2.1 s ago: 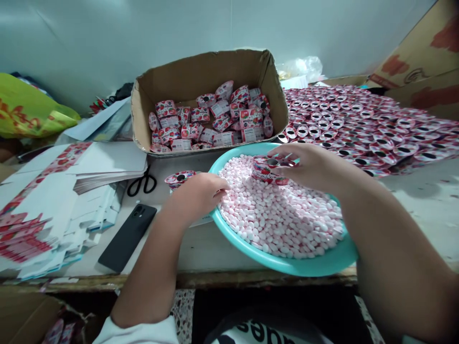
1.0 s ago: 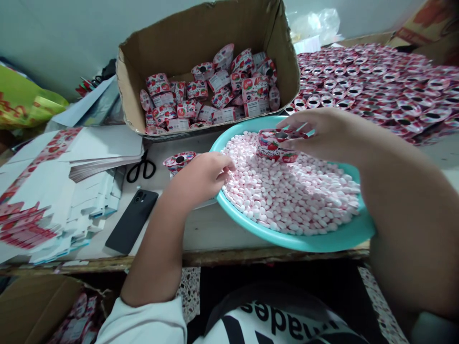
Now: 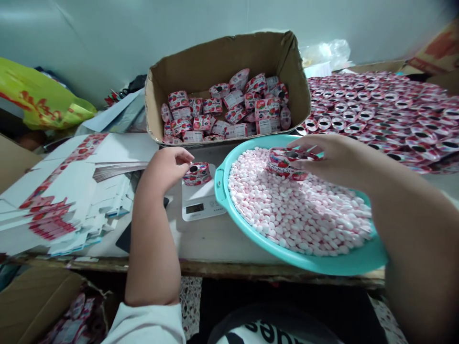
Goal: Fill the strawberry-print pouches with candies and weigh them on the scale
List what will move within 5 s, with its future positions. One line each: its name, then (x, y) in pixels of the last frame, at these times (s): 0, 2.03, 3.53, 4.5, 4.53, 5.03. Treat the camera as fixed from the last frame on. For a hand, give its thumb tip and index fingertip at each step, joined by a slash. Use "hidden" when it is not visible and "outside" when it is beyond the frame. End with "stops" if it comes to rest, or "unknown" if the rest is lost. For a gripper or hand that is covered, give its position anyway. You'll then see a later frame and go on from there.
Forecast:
strawberry-print pouch: (287, 164) outside (197, 167) stops
strawberry-print pouch: (196, 174) (329, 177) hidden hidden hidden hidden
strawberry-print pouch: hidden hidden hidden (234, 126) (234, 127) (218, 125)
right hand: (292, 161)/(287, 150) (458, 182)/outside outside (308, 238)/(277, 188) (307, 236)/(279, 190) (307, 212)/(292, 195)

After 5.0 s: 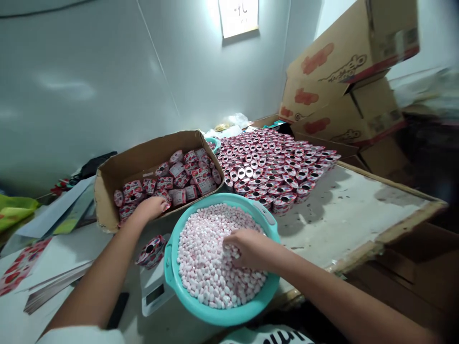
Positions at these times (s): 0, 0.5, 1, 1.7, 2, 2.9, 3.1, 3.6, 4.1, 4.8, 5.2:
strawberry-print pouch: (164, 202) (224, 237) (193, 232) (202, 238) stops
left hand: (166, 203)/(165, 207) (224, 231)/(224, 227) (205, 235)/(194, 219) (205, 243)/(203, 228) (205, 240)/(201, 225) (207, 242)/(205, 226) (209, 244)/(208, 228) (207, 243)/(208, 230) (206, 240)/(202, 226) stops
right hand: (233, 264)/(223, 251) (224, 256)/(215, 227) (236, 288)/(218, 241) (216, 234)/(212, 228) (207, 240)/(204, 229) (237, 277)/(233, 254) (235, 257)/(227, 247) (208, 245)/(203, 227) (239, 281)/(229, 244) (210, 239)/(204, 231) (211, 233)/(208, 231)

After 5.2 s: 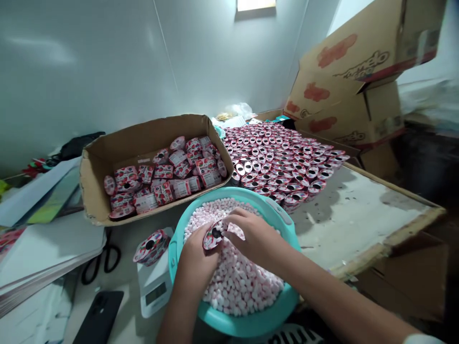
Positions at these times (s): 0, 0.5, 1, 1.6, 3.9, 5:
right hand: (227, 231)/(223, 229) (226, 230)/(219, 230) (229, 228)/(221, 230) (222, 237)/(215, 240) (232, 264)/(231, 244) (260, 282)/(238, 251)

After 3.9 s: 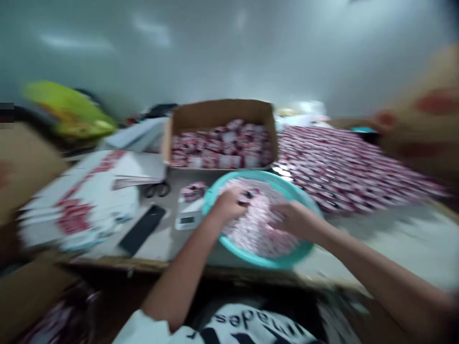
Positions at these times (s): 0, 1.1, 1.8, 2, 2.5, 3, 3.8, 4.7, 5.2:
left hand: (253, 208)/(258, 194) (250, 204)/(255, 184) (252, 204)/(253, 190) stops
right hand: (262, 211)/(263, 204) (275, 247)/(262, 221) (269, 224)/(261, 195) (276, 235)/(271, 224) (258, 220)/(260, 186) (269, 199)/(259, 190) (269, 229)/(264, 202) (286, 199)/(285, 171) (267, 193)/(245, 181)

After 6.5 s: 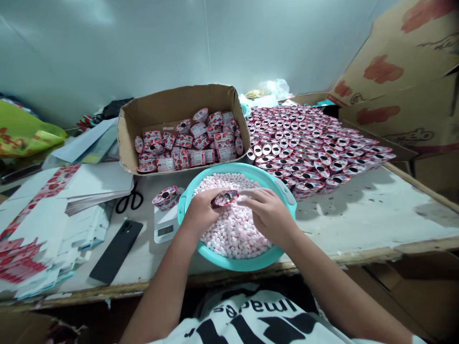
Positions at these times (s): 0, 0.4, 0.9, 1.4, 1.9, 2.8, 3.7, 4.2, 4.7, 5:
strawberry-print pouch: (225, 199) (231, 201) (162, 194) (130, 224) (137, 222) (140, 221) (142, 221) (138, 221) (138, 224) (139, 225)
left hand: (226, 206)/(232, 191) (229, 206)/(237, 191) (178, 198)/(163, 187) (136, 224)/(125, 218) (140, 224)/(131, 216) (143, 222)/(135, 215) (144, 223)/(138, 215) (140, 222)/(133, 216) (140, 226)/(133, 219) (142, 226)/(136, 219)
right hand: (254, 208)/(235, 206) (255, 209)/(233, 201) (242, 212)/(232, 186) (171, 199)/(158, 190) (186, 193)/(181, 189) (196, 196)/(199, 199) (159, 194)/(160, 193) (201, 206)/(198, 204) unknown

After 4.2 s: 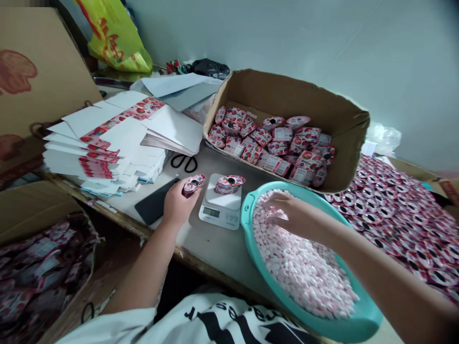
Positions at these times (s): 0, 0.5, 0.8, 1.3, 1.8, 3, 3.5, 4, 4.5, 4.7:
left hand: (198, 189)/(193, 179) (197, 192)/(193, 182) (198, 194)/(195, 184) (200, 195)/(199, 184) (199, 185)/(194, 184) (238, 172)/(233, 170) (277, 191)/(271, 183) (293, 240)/(284, 245) (291, 241)/(288, 244) (294, 241)/(290, 242)

